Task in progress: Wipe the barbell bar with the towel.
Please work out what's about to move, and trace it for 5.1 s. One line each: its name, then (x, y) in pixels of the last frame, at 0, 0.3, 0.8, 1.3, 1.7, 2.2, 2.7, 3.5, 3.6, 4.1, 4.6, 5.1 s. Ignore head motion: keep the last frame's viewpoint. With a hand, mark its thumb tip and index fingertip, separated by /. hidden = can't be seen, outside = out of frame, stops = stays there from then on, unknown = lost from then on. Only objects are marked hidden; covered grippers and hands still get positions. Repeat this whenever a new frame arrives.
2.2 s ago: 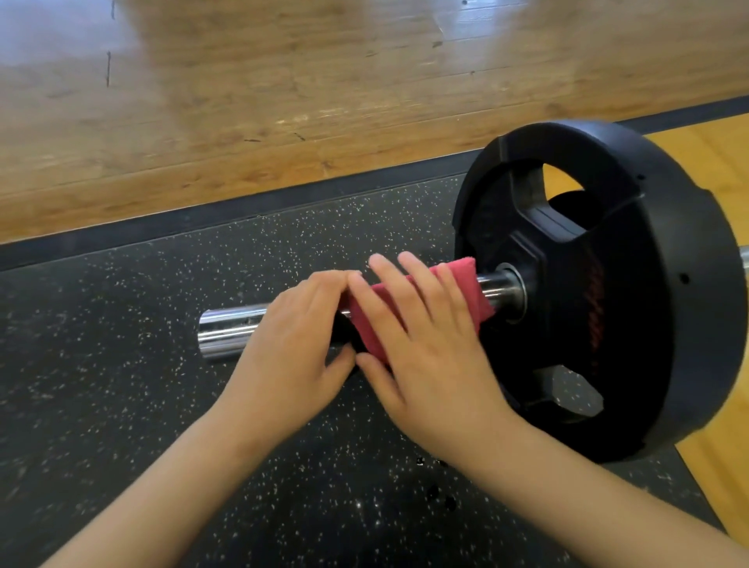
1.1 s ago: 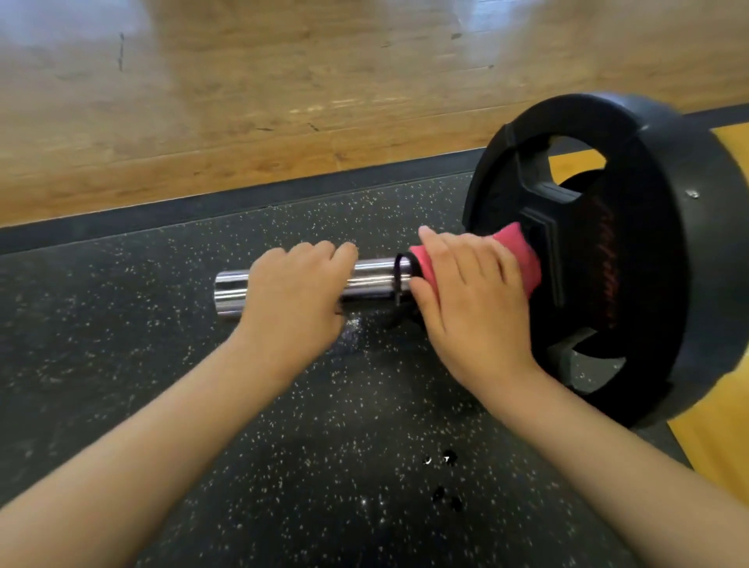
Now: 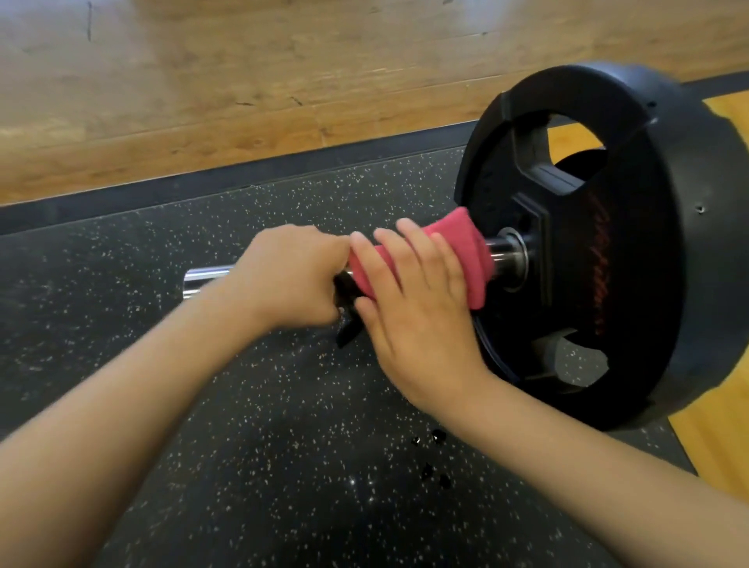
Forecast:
pink towel with black trim: (431, 260) (461, 251) (410, 253) (470, 261) (449, 244) (413, 261) (473, 261) (385, 256) (331, 257) (445, 252) (378, 261) (295, 287)
left hand: (336, 292)/(337, 280) (330, 286)/(334, 262) (333, 324)/(347, 308) (299, 288)/(326, 266) (335, 288)/(348, 251) (331, 312)/(340, 284) (287, 283)/(314, 257) (269, 287)/(263, 262) (276, 294)/(265, 274) (223, 290)/(236, 263) (240, 293)/(242, 263) (236, 340)/(217, 333)
right hand: (367, 290)/(371, 229) (403, 280)/(407, 219) (348, 282)/(354, 225) (407, 285)/(413, 226) (401, 275)/(396, 218) (361, 288)/(364, 225) (420, 279)/(419, 224) (328, 288)/(317, 233) (281, 286)/(273, 231) (385, 272)/(378, 218) (335, 295)/(326, 236) (223, 314)/(235, 265)

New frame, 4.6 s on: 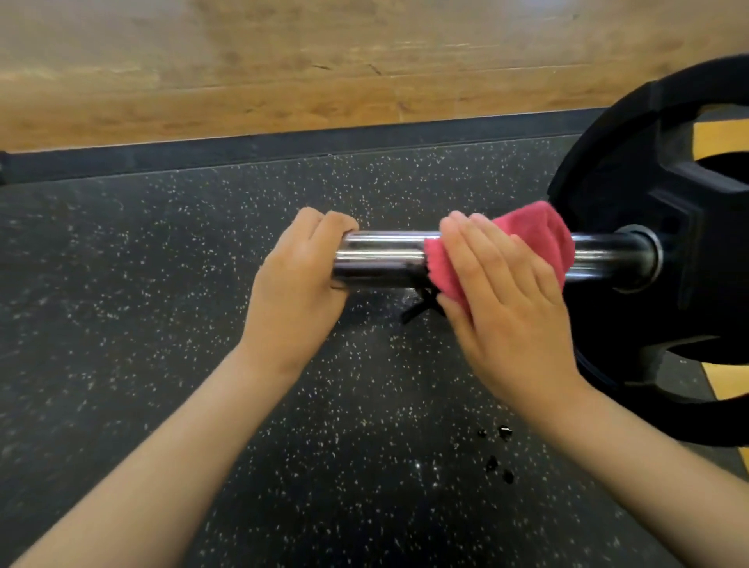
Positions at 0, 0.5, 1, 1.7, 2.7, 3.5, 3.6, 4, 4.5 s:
pink towel with black trim: (506, 251) (416, 268) (481, 267) (477, 253) (416, 244) (444, 236) (492, 238) (442, 238) (586, 250)
left hand: (343, 266)/(352, 237) (341, 314)/(334, 306) (317, 297)/(327, 275) (327, 282)/(330, 250) (333, 299)/(334, 290) (343, 259)/(340, 239) (332, 265)/(344, 237) (359, 294)/(356, 275) (474, 287)/(488, 229)
right hand: (447, 281)/(453, 219) (344, 287)/(352, 238) (401, 297)/(395, 248) (395, 286)/(397, 221) (397, 255)/(336, 222) (437, 256)/(373, 215) (469, 260)/(422, 212) (410, 261)/(366, 217) (550, 271)/(539, 207)

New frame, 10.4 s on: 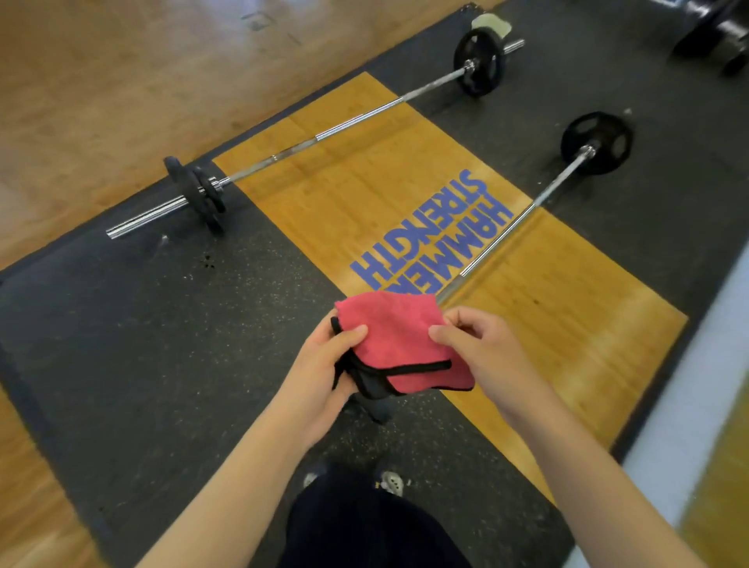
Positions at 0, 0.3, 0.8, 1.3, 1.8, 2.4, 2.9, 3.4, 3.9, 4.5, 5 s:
pink towel with black trim: (398, 343) (423, 312) (453, 229) (499, 231) (458, 298) (411, 336) (406, 335) (391, 342) (393, 342) (404, 331) (384, 346)
left hand: (371, 331)/(380, 306) (397, 309)/(404, 290) (432, 235)/(433, 222) (475, 233)/(475, 226) (434, 298)/(445, 293) (403, 343)/(397, 336) (393, 350)/(388, 338) (381, 364)/(373, 356) (384, 355)/(378, 350) (390, 354)/(387, 345) (386, 366)/(374, 351)
right hand: (421, 322)/(449, 345) (446, 294)/(466, 305) (467, 212)/(489, 213) (506, 216)/(522, 213) (465, 289)/(475, 284) (418, 331)/(424, 325) (415, 330)/(412, 327) (395, 348)/(383, 337) (395, 338)/(383, 336) (405, 334)/(397, 324) (386, 354)/(380, 354)

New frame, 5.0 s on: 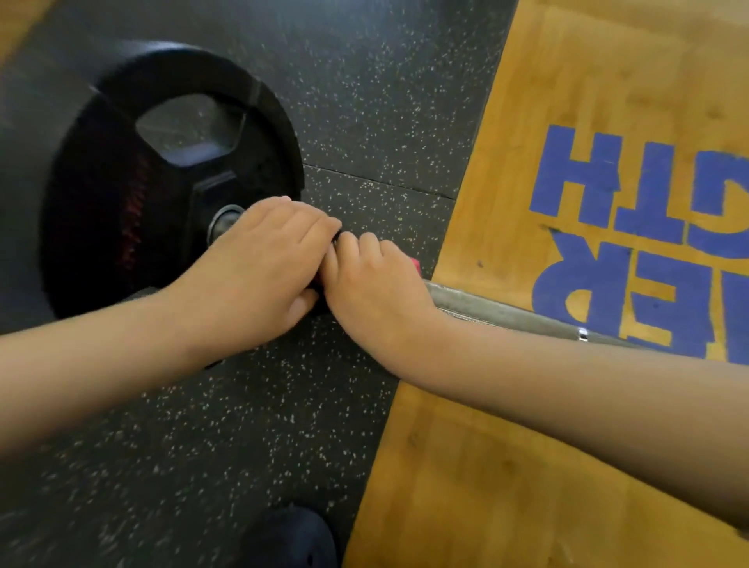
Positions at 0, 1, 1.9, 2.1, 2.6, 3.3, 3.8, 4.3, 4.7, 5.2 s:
pink towel with black trim: (369, 267) (538, 322) (508, 320) (534, 329) (388, 291) (554, 339) (393, 301) (521, 327) (472, 320) (428, 305)
left hand: (300, 294)/(325, 232) (455, 338)/(510, 275) (344, 307)/(373, 257) (350, 311)/(362, 292) (347, 261)/(344, 261) (374, 299)/(381, 286) (362, 288)/(369, 264) (380, 317)/(393, 298) (359, 285)/(371, 264) (384, 309)/(387, 280)
right hand: (340, 276)/(344, 268) (503, 315)/(509, 292) (551, 326)/(535, 286) (569, 347)/(566, 295) (389, 303)/(401, 283) (571, 348)/(581, 311) (395, 285)/(403, 277) (560, 325)/(540, 290) (486, 306)/(480, 296) (460, 297)/(447, 279)

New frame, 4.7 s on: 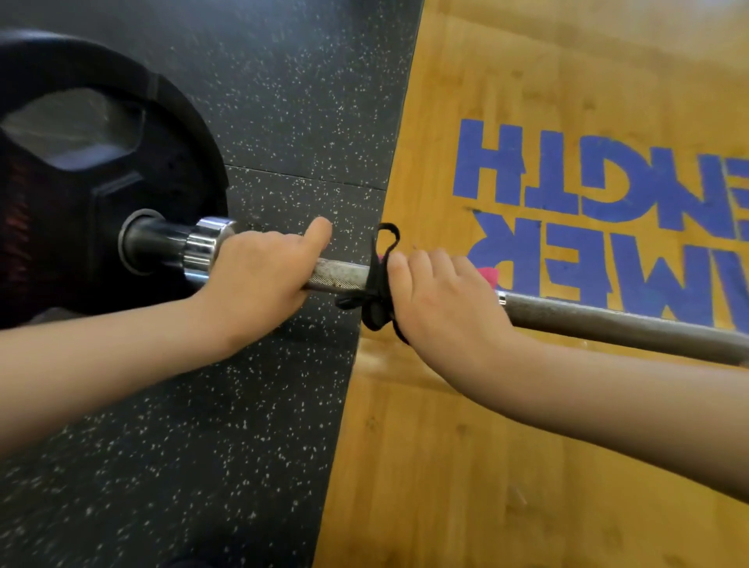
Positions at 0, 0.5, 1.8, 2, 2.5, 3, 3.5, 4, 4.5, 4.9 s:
pink towel with black trim: (410, 290) (367, 282) (477, 298) (493, 303) (337, 284) (487, 303) (309, 268) (386, 284) (435, 300) (328, 278)
left hand: (300, 273)/(308, 250) (326, 292)/(326, 264) (333, 307)/(338, 270) (329, 299)/(333, 289) (323, 272)/(322, 248) (314, 276)/(312, 264) (279, 300)/(270, 257) (333, 306)/(332, 268) (316, 279)/(329, 248) (292, 271)/(298, 243)
right hand: (420, 274)/(415, 269) (396, 270)/(383, 257) (471, 309)/(489, 269) (486, 311)/(505, 272) (322, 283)/(342, 257) (469, 303)/(482, 264) (291, 282)/(317, 257) (375, 294)/(397, 260) (410, 308)/(438, 274) (311, 293)/(335, 260)

